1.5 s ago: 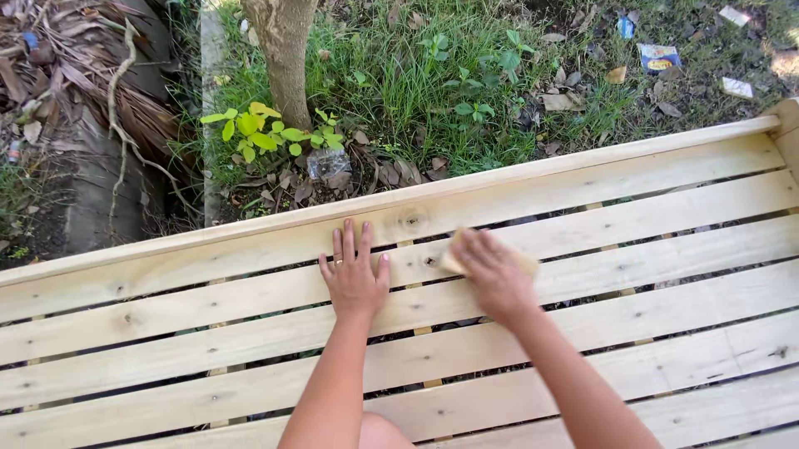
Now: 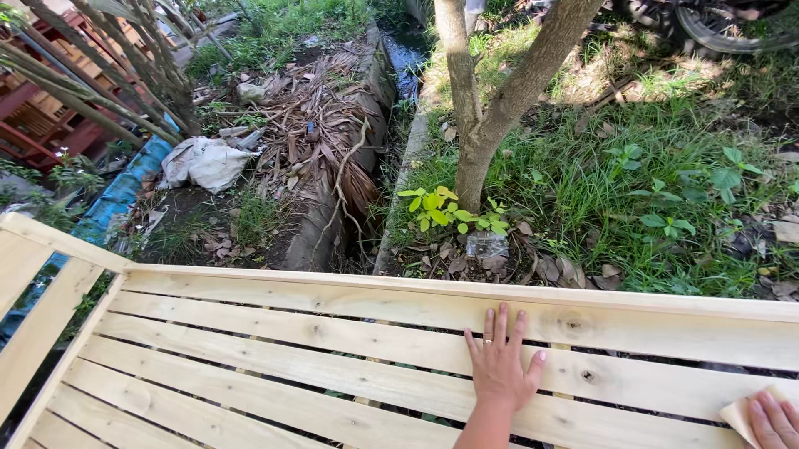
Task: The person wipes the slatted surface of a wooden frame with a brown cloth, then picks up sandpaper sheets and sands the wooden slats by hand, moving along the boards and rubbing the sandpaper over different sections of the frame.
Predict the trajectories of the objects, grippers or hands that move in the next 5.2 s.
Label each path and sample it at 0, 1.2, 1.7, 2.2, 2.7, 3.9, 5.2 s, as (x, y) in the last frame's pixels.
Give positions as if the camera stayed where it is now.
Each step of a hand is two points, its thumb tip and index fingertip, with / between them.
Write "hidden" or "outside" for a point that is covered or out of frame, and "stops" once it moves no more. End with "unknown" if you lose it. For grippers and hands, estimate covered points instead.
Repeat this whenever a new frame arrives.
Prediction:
tan sandpaper sheet: (764, 422) (677, 376) (729, 366) (663, 366) (666, 365) (667, 365) outside
left hand: (542, 353)/(519, 312) (538, 355)/(515, 311) (543, 354)/(520, 311) (537, 353)/(517, 311) (540, 354)/(519, 311) (538, 352)/(519, 311) (524, 350)/(510, 307)
right hand: (723, 409)/(733, 382) (640, 375)/(638, 328) (678, 359)/(696, 323) (616, 361)/(608, 320) (622, 363)/(617, 322) (627, 366)/(619, 324) (766, 403)/(755, 369)

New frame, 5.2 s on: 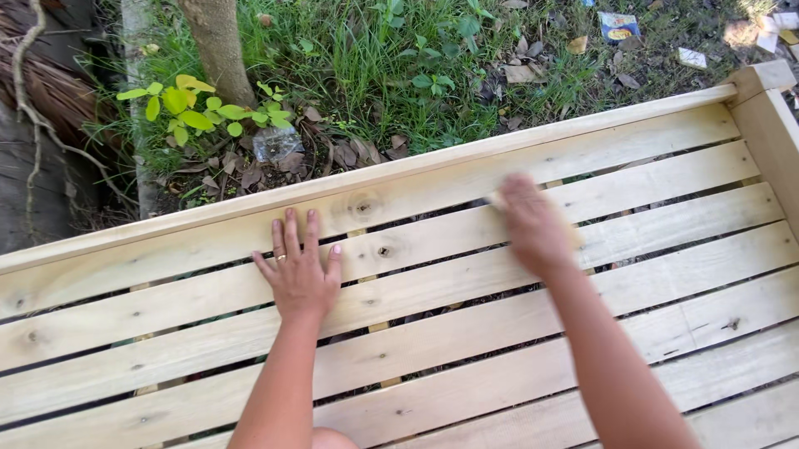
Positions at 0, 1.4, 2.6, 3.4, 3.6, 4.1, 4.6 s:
tan sandpaper sheet: (534, 221) (606, 206) (497, 212) (445, 228) (435, 220) (479, 220) (553, 189)
right hand: (515, 217)/(507, 194) (568, 187)/(579, 158) (466, 204)/(475, 175) (429, 220)/(432, 191) (418, 233)/(409, 202) (453, 213)/(460, 185) (521, 187)/(530, 158)

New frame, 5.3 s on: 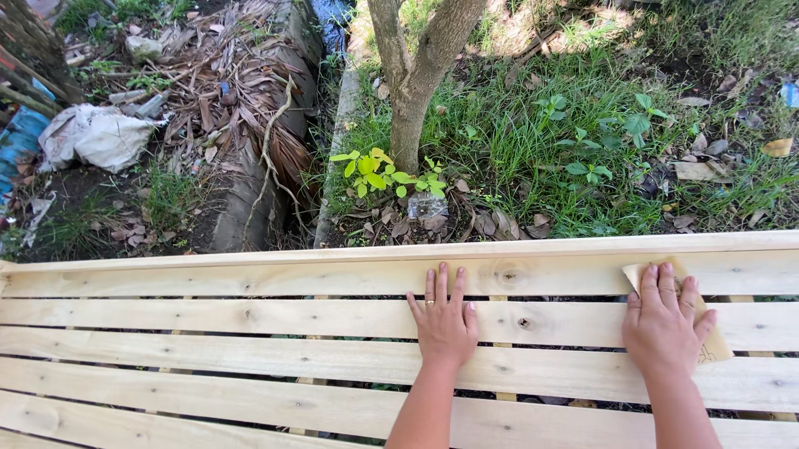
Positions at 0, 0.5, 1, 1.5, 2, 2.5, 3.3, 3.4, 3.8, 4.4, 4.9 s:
tan sandpaper sheet: (675, 312) (534, 307) (652, 316) outside outside (629, 344) (537, 327) (543, 364) (544, 367) (529, 326) (542, 364)
right hand: (629, 295)/(649, 267) (513, 312)/(512, 281) (623, 299)/(631, 268) (763, 343)/(767, 320) outside (603, 346)/(600, 314) (514, 347)/(519, 316) (514, 363)/(516, 325) (512, 362)/(515, 325) (509, 346)/(516, 317) (510, 366)/(513, 328)

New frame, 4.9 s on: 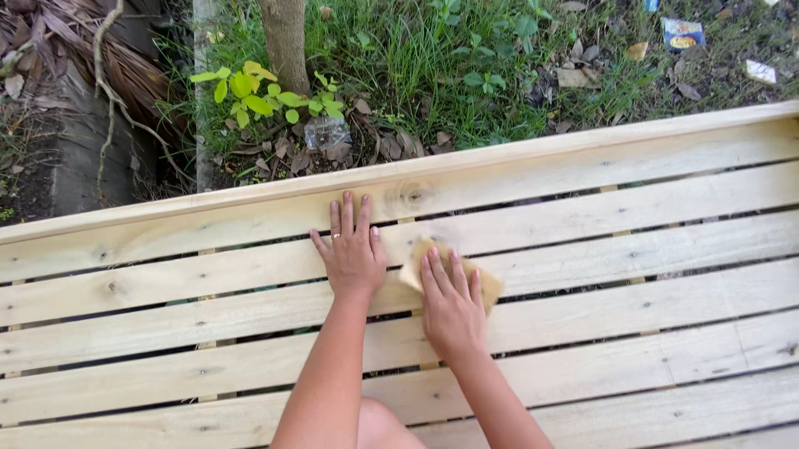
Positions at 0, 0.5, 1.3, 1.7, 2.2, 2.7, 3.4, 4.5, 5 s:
tan sandpaper sheet: (451, 277) (397, 216) (427, 212) (419, 212) (448, 213) (400, 220) (417, 275) (692, 289) (700, 285)
left hand: (374, 233)/(366, 197) (362, 232)/(339, 203) (360, 237)/(340, 204) (358, 233)/(337, 200) (359, 235)/(338, 200) (356, 234)/(335, 199) (351, 232)/(329, 196) (420, 240)/(407, 204) (417, 237)/(413, 206)
right hand: (422, 285)/(423, 250) (385, 235)/(367, 214) (411, 232)/(412, 202) (403, 227)/(404, 199) (435, 228)/(425, 197) (388, 243)/(379, 216) (417, 292)/(399, 265) (658, 274)/(678, 249) (665, 268)/(678, 241)

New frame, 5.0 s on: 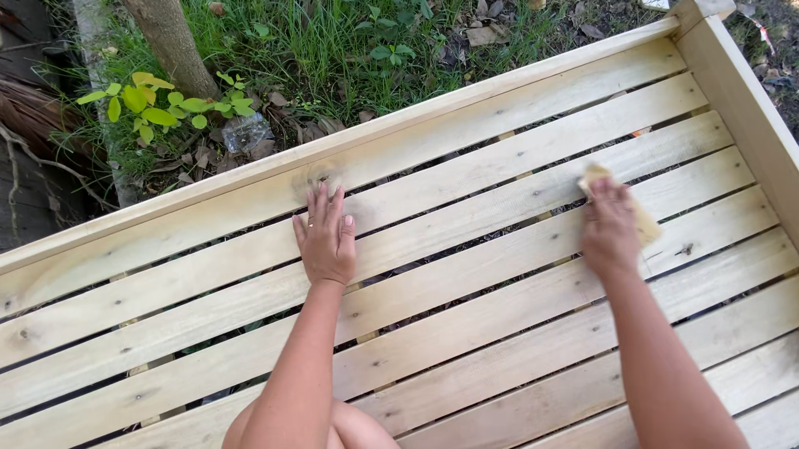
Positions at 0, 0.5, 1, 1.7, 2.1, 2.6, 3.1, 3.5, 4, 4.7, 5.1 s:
tan sandpaper sheet: (619, 208) (500, 283) (416, 327) (448, 323) (717, 276) (638, 235) (660, 213) (564, 269) (541, 257) (569, 248) (663, 166)
left hand: (348, 218)/(339, 189) (353, 209)/(345, 183) (356, 212)/(355, 192) (425, 235)/(410, 197) (449, 237)/(440, 195) (480, 243)/(470, 200) (478, 245)/(469, 201) (475, 242)/(470, 202) (480, 241)/(475, 202) (479, 247)/(474, 205) (449, 223)/(437, 179)
right hand: (587, 200)/(594, 172) (492, 300)/(478, 270) (424, 353)/(396, 328) (452, 349)/(429, 321) (677, 277)/(698, 244) (603, 237)/(619, 213) (625, 215)/(643, 193) (541, 278)/(548, 249) (519, 269)/(532, 238) (545, 259)/(560, 230) (636, 173)/(652, 149)

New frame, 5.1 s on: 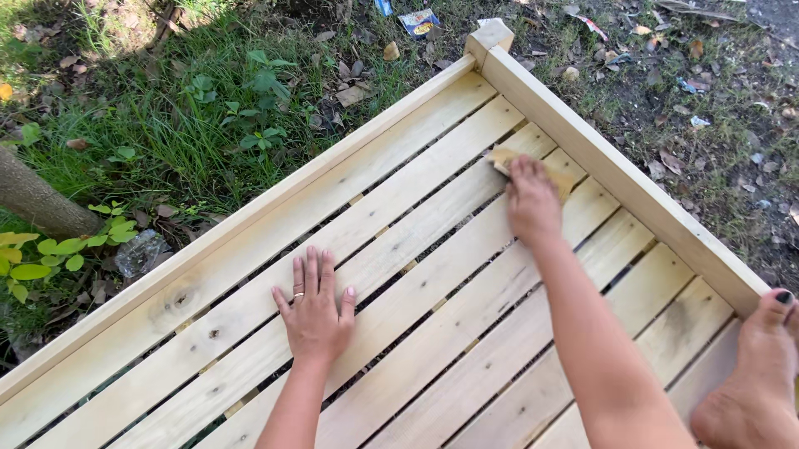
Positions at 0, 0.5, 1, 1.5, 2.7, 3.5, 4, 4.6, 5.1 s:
tan sandpaper sheet: (532, 173) (485, 261) (523, 162) (515, 176) (454, 245) (449, 240) (521, 148) (510, 205) (494, 256)
right hand: (512, 187)/(517, 161) (469, 282)/(465, 247) (499, 171)/(507, 143) (498, 190)/(502, 162) (443, 267)/(438, 232) (435, 262)/(431, 230) (496, 159)/(503, 133) (498, 222)/(493, 191) (476, 273)/(477, 242)

